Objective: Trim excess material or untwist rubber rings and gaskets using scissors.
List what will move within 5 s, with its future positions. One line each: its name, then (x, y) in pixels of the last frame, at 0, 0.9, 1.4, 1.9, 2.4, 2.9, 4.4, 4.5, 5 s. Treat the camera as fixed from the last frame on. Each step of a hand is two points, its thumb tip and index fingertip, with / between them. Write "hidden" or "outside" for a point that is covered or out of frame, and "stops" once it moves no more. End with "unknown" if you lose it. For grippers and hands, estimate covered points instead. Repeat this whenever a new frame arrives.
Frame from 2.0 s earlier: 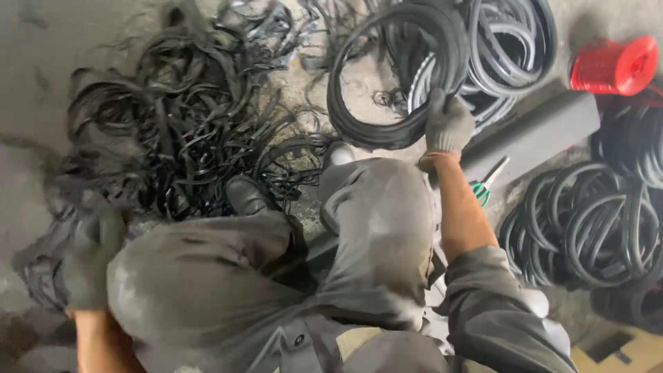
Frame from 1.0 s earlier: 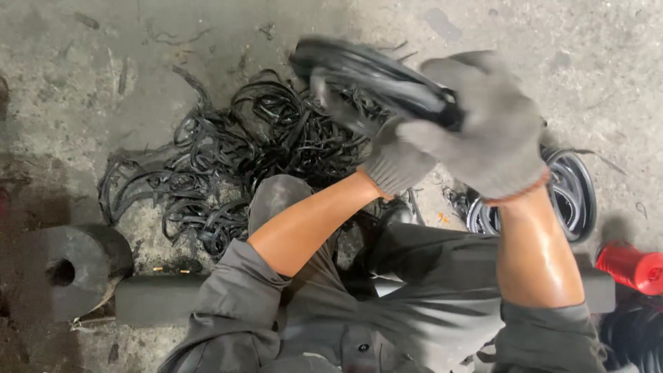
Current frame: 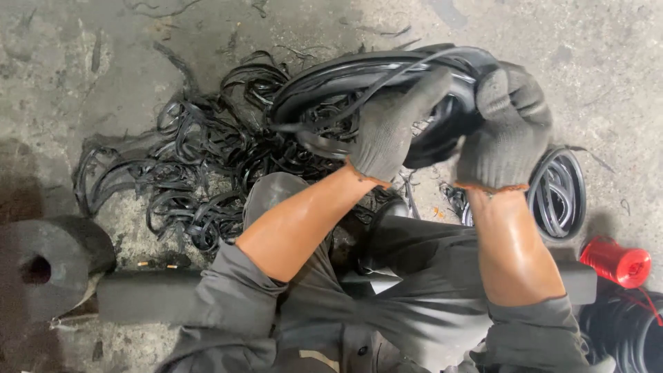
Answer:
black rubber ring gasket: (375, 93) (383, 95) (411, 124) (343, 117) (373, 89) (431, 112) (353, 78) (365, 85) (434, 91)
left hand: (439, 91)/(445, 67) (407, 74)/(428, 85) (408, 60)/(426, 71) (369, 54)/(376, 60) (345, 44)/(361, 49) (436, 166)/(417, 159) (272, 10)/(289, 35) (284, 11)/(293, 41) (351, 31)/(357, 39)
right hand: (489, 80)/(487, 78) (530, 101)/(472, 119) (554, 175)/(518, 204) (562, 254)/(551, 251) (379, 147)/(399, 137) (473, 100)/(477, 91) (423, 166)/(422, 150) (427, 158)/(431, 147) (371, 141)/(384, 137)

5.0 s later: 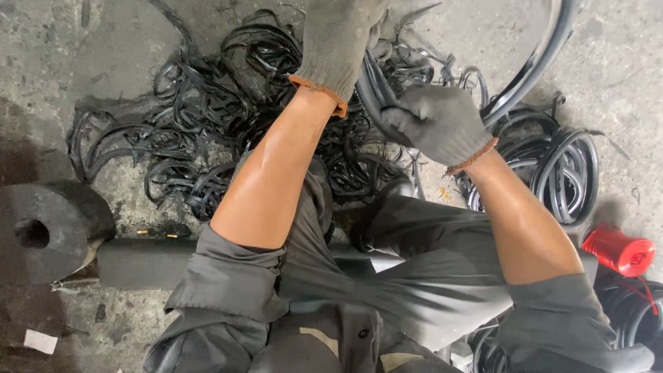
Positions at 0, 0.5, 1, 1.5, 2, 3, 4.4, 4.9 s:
black rubber ring gasket: (456, 62) (440, 71) (438, 65) (435, 79) (415, 66) (465, 45) (321, 30) (398, 72)
left hand: outside (433, 3)/(418, 38) (448, 81)/(438, 55) (466, 83)/(458, 65) outside (469, 72)/(451, 13) outside/(310, 12) unknown
right hand: (382, 117)/(396, 113) (469, 63)/(460, 64) (500, 62)/(488, 61) (497, 65)/(490, 68) (625, 122)/(641, 121) (490, 38)/(500, 54) (539, 176)/(536, 191) (492, 294)/(487, 306)

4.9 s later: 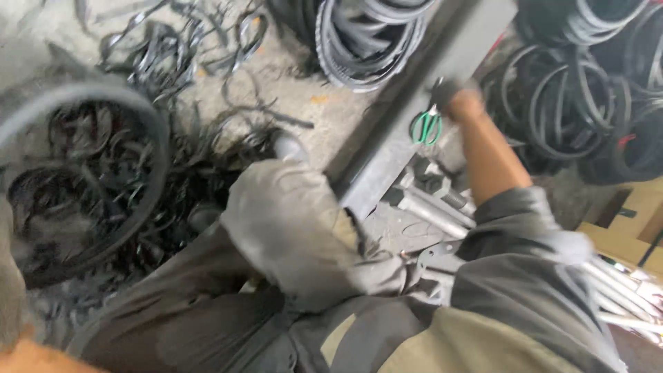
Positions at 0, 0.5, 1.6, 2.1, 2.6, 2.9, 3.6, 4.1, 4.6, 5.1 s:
black rubber ring gasket: (1, 175) (119, 97) outside (93, 256) (42, 302) outside (37, 289) (58, 260) (118, 201) (67, 259)
green-handled scissors: (429, 116) (420, 111) outside (195, 284) (210, 245) (207, 227) (223, 242) (220, 245) (228, 235) (230, 228)
right hand: (433, 120)/(440, 132) (438, 145)/(444, 155) (65, 312)/(81, 230) (183, 299)/(185, 268) (220, 270)/(217, 240) (206, 257)/(209, 225) (236, 261)/(232, 244) (240, 266)/(231, 231) (249, 255)/(244, 231) (253, 247)/(237, 213)

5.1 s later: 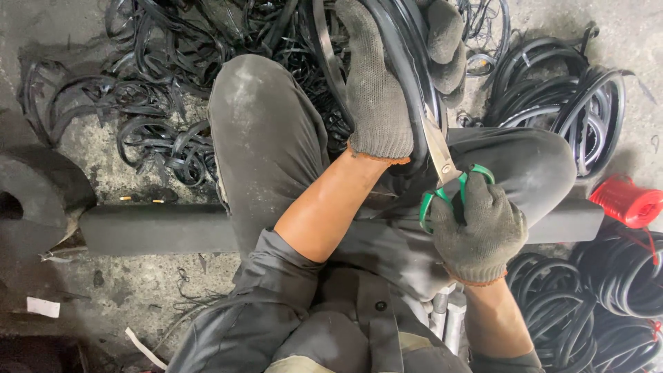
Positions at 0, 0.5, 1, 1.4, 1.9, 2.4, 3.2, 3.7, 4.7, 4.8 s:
black rubber ring gasket: (388, 67) (391, 65) (398, 67) (394, 64) (396, 64) (399, 60) (405, 59) (410, 59) (431, 53) (441, 50)
green-handled scissors: (446, 171) (455, 175) (454, 161) (457, 158) (467, 157) (467, 147) (480, 150) (474, 145) (522, 135) (519, 119)
left hand: (365, 24)/(423, 14) (342, 30)/(402, 11) (359, 19)/(445, 29) (364, 44)/(411, 18) (373, 39)/(435, 25) (398, 48)/(488, 40) (413, 48)/(464, 46) (421, 55)/(456, 42) (421, 70)/(515, 36) (436, 82)/(479, 85)
right hand: (434, 197)/(470, 170) (448, 197)/(478, 170) (440, 191)/(482, 158) (445, 187)/(484, 156) (456, 185)/(484, 175) (453, 177)/(497, 149) (464, 182)/(497, 163) (456, 177)/(502, 148) (500, 159)/(516, 142) (469, 155)/(503, 135)

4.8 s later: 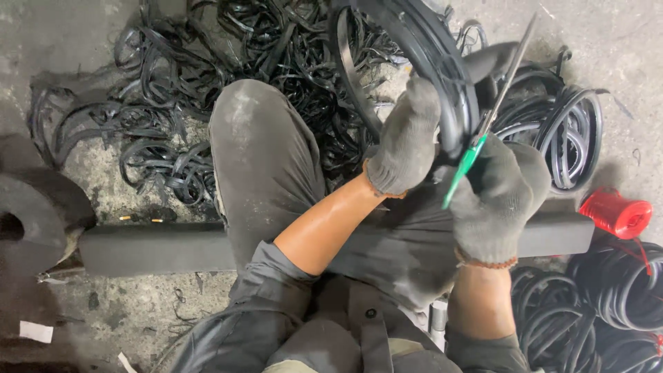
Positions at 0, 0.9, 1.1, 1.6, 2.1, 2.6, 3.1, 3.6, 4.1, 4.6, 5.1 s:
black rubber ring gasket: (414, 73) (374, 91) (374, 93) (373, 94) (373, 94) (376, 93) (378, 90) (383, 88) (403, 87) (414, 81) (384, 95)
green-handled scissors: (485, 130) (443, 200) (433, 210) (431, 198) (432, 188) (436, 180) (439, 166) (442, 154) (547, 95) (468, 143) (441, 185)
left hand: (410, 99)/(452, 102) (317, 41)/(404, 41) (328, 41)/(397, 60) (324, 44)/(399, 53) (339, 59)/(396, 55) (348, 59)/(381, 48) (360, 62)/(403, 54) (374, 76)/(410, 68) (394, 67)/(447, 59) (392, 67)/(454, 73) (339, 44)/(403, 62)
right hand: (444, 163)/(473, 145) (444, 222)/(461, 200) (431, 231)/(452, 211) (419, 217)/(453, 196) (422, 211)/(456, 187) (427, 206)/(460, 183) (426, 195)/(463, 176) (431, 186)/(472, 159) (520, 120)/(516, 118) (422, 165)/(460, 139) (439, 210)/(455, 189)

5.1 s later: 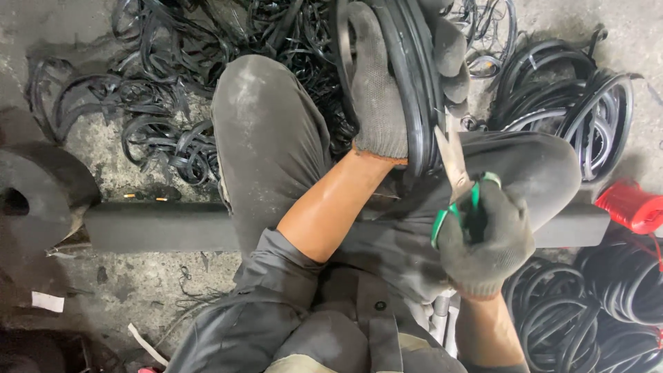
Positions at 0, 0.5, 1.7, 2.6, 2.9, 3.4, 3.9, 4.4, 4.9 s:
black rubber ring gasket: (404, 81) (393, 79) (394, 75) (400, 70) (405, 68) (428, 63) (416, 78) (406, 67) (399, 67)
green-handled scissors: (459, 181) (442, 194) (458, 173) (472, 150) (482, 139) (562, 93) (478, 152) (468, 181) (450, 180)
left hand: (356, 19)/(429, 42) (359, 21)/(428, 36) (368, 34)/(432, 24) (399, 44)/(450, 57) (408, 45)/(455, 66) (428, 52)/(500, 68) (366, 25)/(425, 5) (346, 13)/(424, 40) (352, 8)/(430, 39)
right hand: (454, 207)/(475, 187) (431, 216)/(463, 196) (442, 201)/(485, 179) (455, 190)/(507, 161) (465, 181)/(513, 155) (532, 127)/(557, 107) (445, 171)/(478, 149) (463, 207)/(487, 188) (439, 202)/(476, 182)

